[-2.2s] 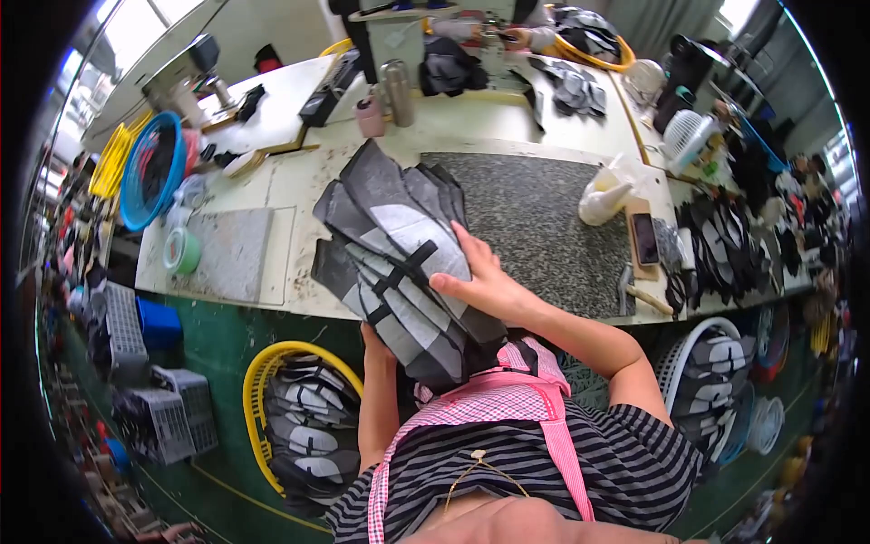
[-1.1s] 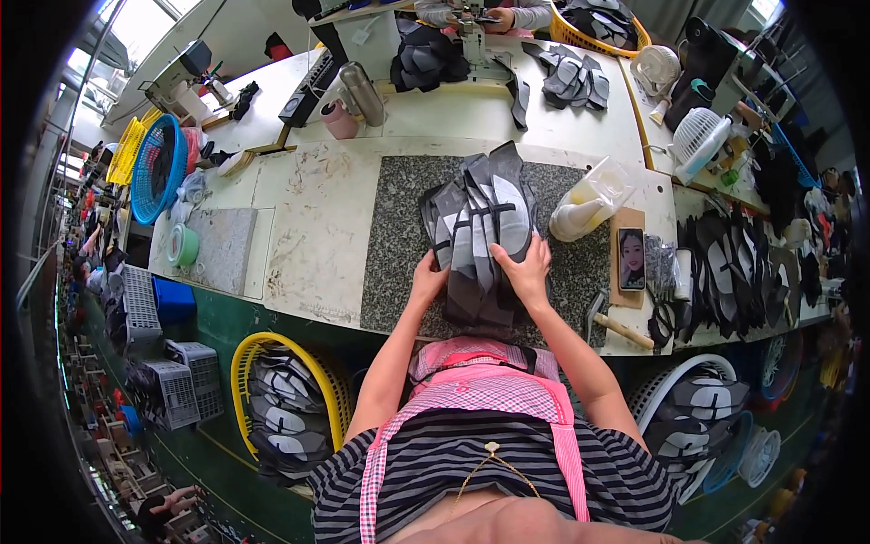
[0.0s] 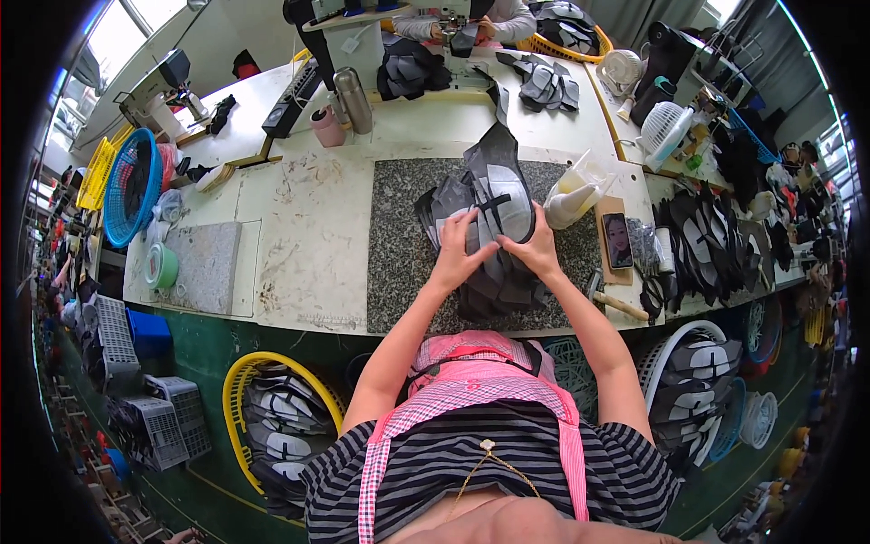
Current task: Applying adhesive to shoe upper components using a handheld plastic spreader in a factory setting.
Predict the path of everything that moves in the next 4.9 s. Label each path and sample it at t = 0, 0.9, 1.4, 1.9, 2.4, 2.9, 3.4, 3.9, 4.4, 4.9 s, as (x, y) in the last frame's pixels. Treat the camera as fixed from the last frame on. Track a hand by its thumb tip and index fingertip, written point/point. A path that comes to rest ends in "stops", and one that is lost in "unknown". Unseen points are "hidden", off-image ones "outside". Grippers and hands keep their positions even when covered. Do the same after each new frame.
small bunch of grey and black shoe uppers: (500, 197) (516, 211) (593, 146) (511, 222) (610, 155) (493, 221) (494, 209) (606, 116) (512, 216) hidden
left hand: (488, 243)/(470, 211) (477, 244)/(482, 227) (482, 254)/(481, 232) (467, 231)/(467, 230) (461, 224)/(463, 228) (465, 220)/(469, 217) (482, 246)/(470, 223) (486, 244)/(486, 220) (531, 211)/(532, 195) (531, 210)/(527, 200)
right hand: (504, 235)/(534, 199) (489, 254)/(530, 238) (582, 199)/(577, 190) (498, 260)/(538, 234) (605, 194)/(618, 168) (517, 263)/(541, 212) (513, 246)/(514, 231) (581, 169)/(583, 152) (500, 263)/(535, 229) (507, 267)/(534, 223)

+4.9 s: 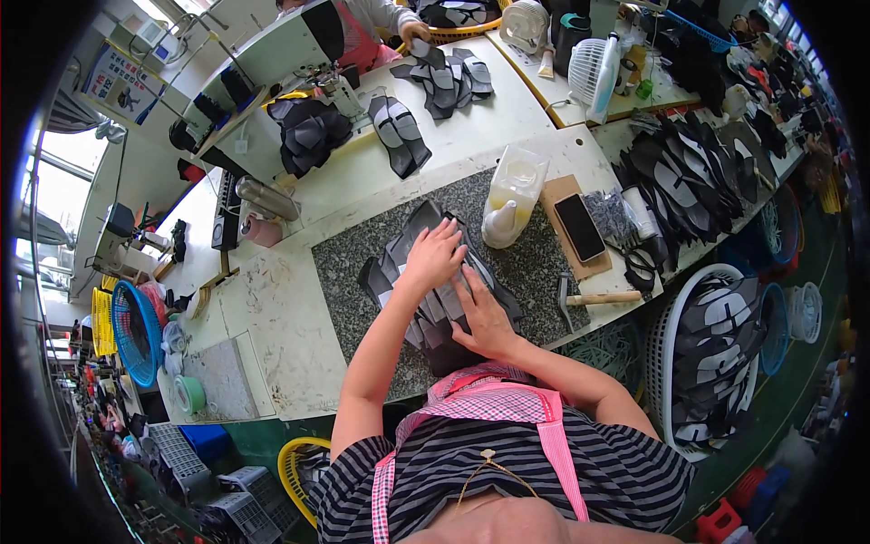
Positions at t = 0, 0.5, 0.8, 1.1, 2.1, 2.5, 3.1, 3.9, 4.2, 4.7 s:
white conical glue pot cap: (500, 224) (500, 226) (505, 225) (512, 236) (549, 231) (526, 225) (532, 162) stops
grey and black shoe upper: hidden hidden hidden hidden hidden (468, 281) (466, 265) (424, 281) (431, 289) (448, 265)
left hand: (464, 249)/(461, 236) (476, 225)/(491, 186) (493, 213)/(510, 183) (484, 216)/(513, 189) (515, 197)/(525, 187) (476, 196)/(476, 169) (477, 274)/(445, 231) (437, 316)/(423, 278) (449, 333)/(431, 295) (450, 265)/(446, 262)
right hand: (455, 323)/(463, 273) (508, 227)/(523, 204) (498, 210)/(500, 225) (511, 219)/(512, 233) (590, 218)/(583, 231) (548, 207)/(549, 223) (526, 139)/(530, 148) (471, 283)/(465, 265) (462, 329)/(454, 310) (531, 230)/(538, 225)

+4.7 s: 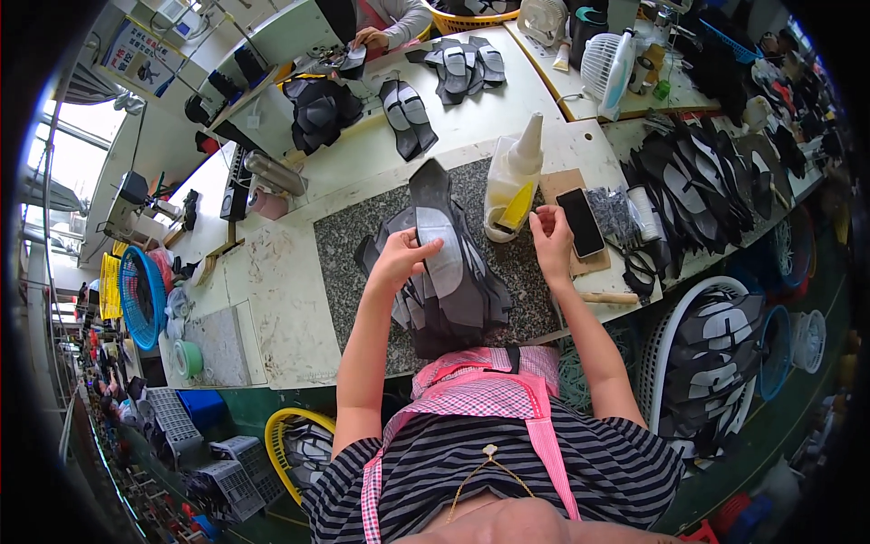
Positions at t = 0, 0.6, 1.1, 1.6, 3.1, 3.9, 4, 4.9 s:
yellow plastic glue spreader: (515, 208) (522, 213) (459, 197) (463, 189) (481, 238) (503, 301) (499, 305) (439, 232)
left hand: (441, 246)/(438, 243) (425, 245)/(430, 250) (430, 247)/(434, 252) (429, 251)/(432, 255) (423, 246)/(429, 240) (421, 244)/(425, 236) (421, 244)/(425, 236) (417, 218)/(428, 231)
right hand: (526, 218)/(535, 213) (528, 218)/(529, 219) (467, 198)/(472, 200) (469, 190)/(474, 190) (491, 230)/(491, 236) (512, 301)/(508, 295) (511, 304)/(506, 298) (454, 234)/(445, 231)

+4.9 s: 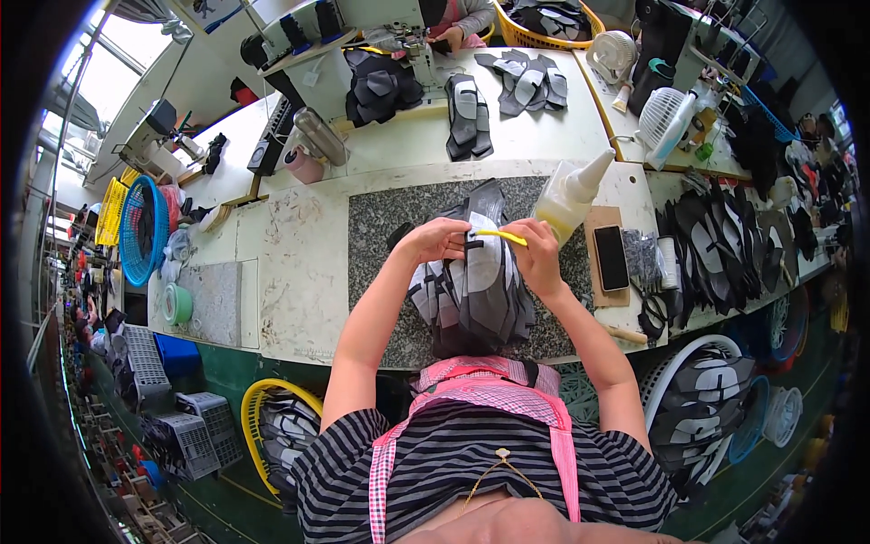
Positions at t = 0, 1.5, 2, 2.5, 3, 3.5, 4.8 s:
yellow plastic glue spreader: (500, 235) (556, 244) (591, 258) (565, 253) (516, 206) (529, 258) (530, 317)
grey and black shoe upper: (484, 252) (310, 207) (304, 204) stops
grey and black shoe upper: hidden (499, 262) (499, 262) (490, 268) (482, 273) stops
left hand: (466, 216)/(474, 232) (301, 221)/(301, 218) (293, 227)/(281, 227) (494, 254)/(472, 228) (482, 267)/(460, 239) (475, 265)/(460, 246) (470, 253)/(459, 234)
right hand: (512, 241)/(504, 236) (564, 245)/(561, 250) (592, 259)/(591, 264) (570, 249)/(569, 252) (523, 207)/(527, 209) (535, 253)/(535, 255) (539, 315)/(537, 312)

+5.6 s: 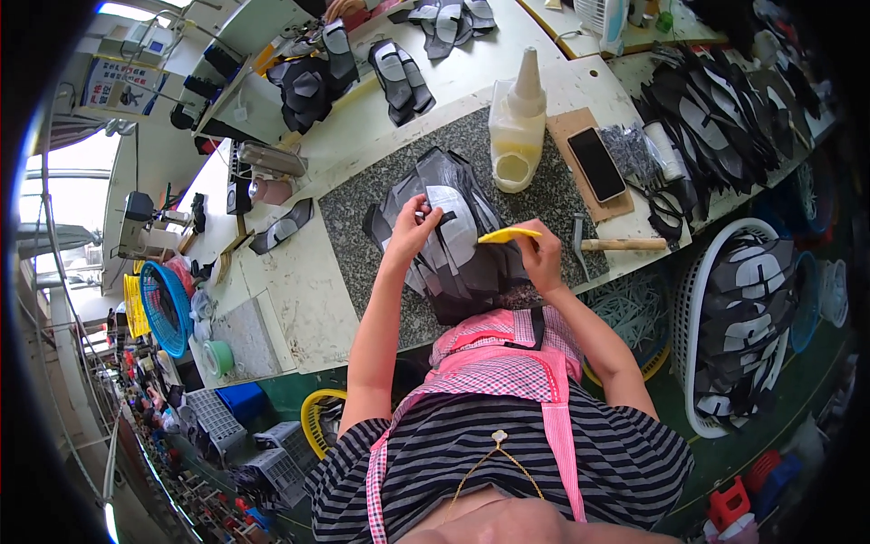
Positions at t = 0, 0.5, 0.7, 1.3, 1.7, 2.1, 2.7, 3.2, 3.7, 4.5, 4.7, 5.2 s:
yellow plastic glue spreader: (508, 234) (474, 175) (472, 172) (480, 168) (477, 182) (495, 172) (503, 170) (488, 174) (494, 178) (528, 173) (536, 166) (510, 176)
grey and black shoe upper: (454, 224) (463, 223) (463, 221) (451, 233) (454, 217) (463, 213) (460, 228) (344, 270) (303, 242) (286, 232) stops
left hand: (438, 208)/(428, 198) (421, 179)/(435, 199) (436, 190)/(439, 201) (432, 229)/(423, 236) (454, 240)/(443, 237) (440, 201)/(435, 204) (438, 214)/(427, 221) (318, 285)/(320, 290) (282, 254)/(280, 254) (273, 249)/(259, 255) (351, 217)/(342, 206) (447, 213)/(429, 198)
right hand: (517, 234)/(514, 231) (479, 173)/(490, 179) (480, 165)/(490, 169) (487, 165)/(497, 171) (481, 180)/(489, 181) (493, 173)/(496, 174) (492, 179)/(497, 181) (494, 170)/(494, 176) (499, 174)/(501, 184) (531, 174)/(530, 186) (540, 168)/(545, 169) (516, 172)/(518, 178)

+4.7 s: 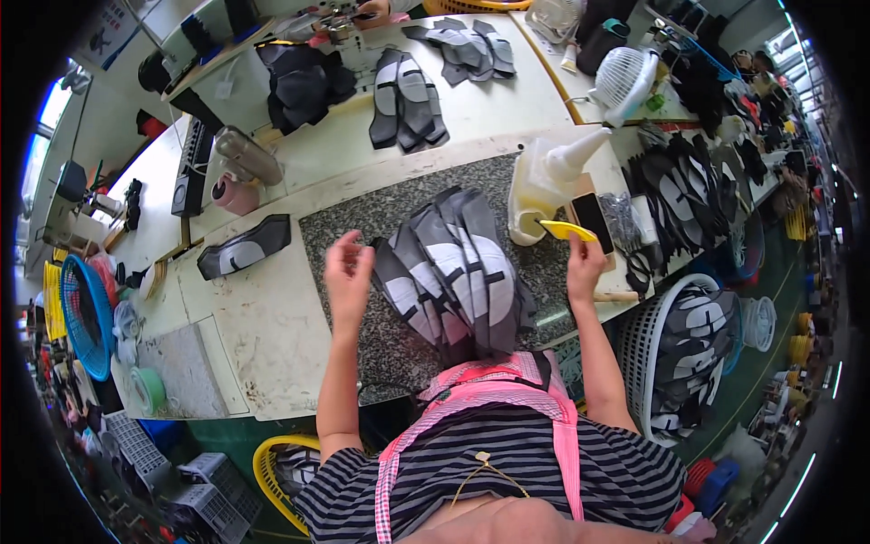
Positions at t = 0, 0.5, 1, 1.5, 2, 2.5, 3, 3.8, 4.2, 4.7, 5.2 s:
yellow plastic glue spreader: (567, 230) (533, 233) (509, 212) (534, 259) (555, 230) (509, 262) (538, 317) (515, 277) (501, 222) (542, 213) (522, 263)
grey and black shoe upper: (492, 272) (481, 281) (474, 287) (469, 287) (467, 282) (465, 280) (463, 278) (474, 279) (477, 277) (475, 290) (475, 298)
left hand: (366, 251)/(352, 235) (474, 261)/(447, 242) (466, 267)/(444, 248) (455, 264)/(443, 252) (447, 256)/(439, 255) (446, 256)/(438, 253) (444, 253)/(439, 251) (458, 252)/(455, 252) (459, 252)/(454, 254) (458, 277)/(453, 274) (454, 281)/(449, 281)
right hand: (572, 233)/(573, 233) (541, 230)/(538, 234) (513, 209)/(518, 212) (535, 259)/(531, 258) (562, 238)/(561, 235) (519, 258)/(515, 259) (548, 314)/(545, 311) (527, 284)/(521, 278) (512, 220)/(516, 221) (544, 214)/(546, 216) (537, 256)/(537, 254)

